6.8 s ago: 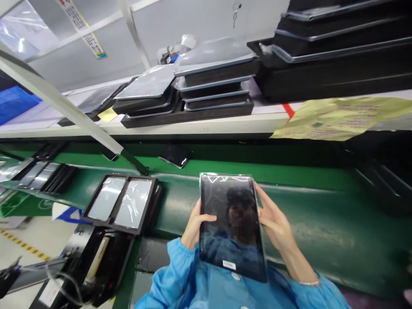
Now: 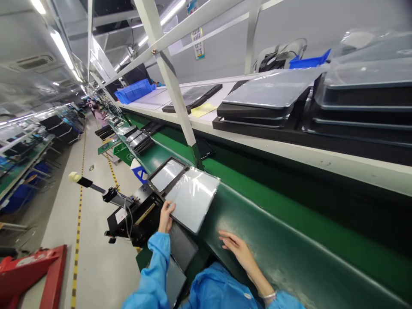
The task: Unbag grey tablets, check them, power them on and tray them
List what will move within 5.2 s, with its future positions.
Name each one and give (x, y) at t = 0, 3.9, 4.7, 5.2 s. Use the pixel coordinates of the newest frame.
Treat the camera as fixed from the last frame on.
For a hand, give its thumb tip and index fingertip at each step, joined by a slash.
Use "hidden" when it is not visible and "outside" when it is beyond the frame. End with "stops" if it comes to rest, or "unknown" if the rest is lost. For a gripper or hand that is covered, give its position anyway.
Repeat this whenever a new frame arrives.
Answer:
grey tablet in clear plastic sleeve: (192, 199) (191, 184) stops
grey tablet in clear plastic sleeve: hidden (271, 250) (242, 209) (329, 297)
left hand: (175, 201)/(174, 205) (278, 279)/(284, 249) (236, 196)/(239, 189) (280, 263)/(292, 259)

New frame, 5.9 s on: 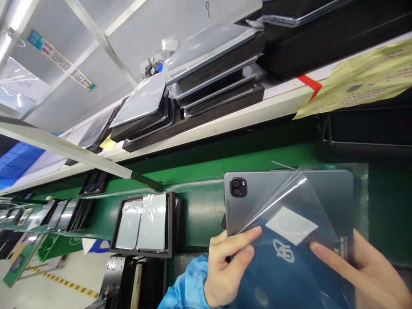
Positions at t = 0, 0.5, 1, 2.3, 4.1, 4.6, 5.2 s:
grey tablet in clear plastic sleeve: (290, 243) (303, 252) (317, 286) (307, 277) (273, 268) (259, 269) (268, 255)
left hand: (254, 249)/(260, 231) (257, 255)/(271, 249) unknown
right hand: (304, 251)/(305, 223) (309, 247)/(308, 234) outside/(300, 265) (300, 277)/(287, 264) unknown

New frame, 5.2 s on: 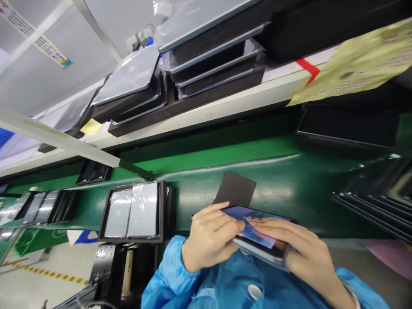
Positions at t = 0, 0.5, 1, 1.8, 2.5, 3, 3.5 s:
grey tablet in clear plastic sleeve: (257, 232) (295, 246) (296, 250) (282, 244) (266, 226) (270, 225) (270, 227)
left hand: (239, 233)/(246, 230) (236, 229)/(239, 222) (229, 227)/(229, 227) (210, 191)/(225, 189) (234, 204)/(219, 176) stops
right hand: (277, 232)/(254, 231) (341, 253)/(312, 243) (319, 231)/(300, 236) (307, 252)/(297, 253) (325, 220)/(340, 173) (324, 211)/(322, 160) (323, 213)/(322, 159)

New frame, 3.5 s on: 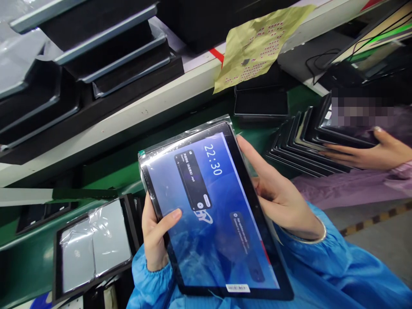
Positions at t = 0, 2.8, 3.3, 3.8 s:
grey tablet in clear plastic sleeve: (211, 215) hidden hidden (208, 188)

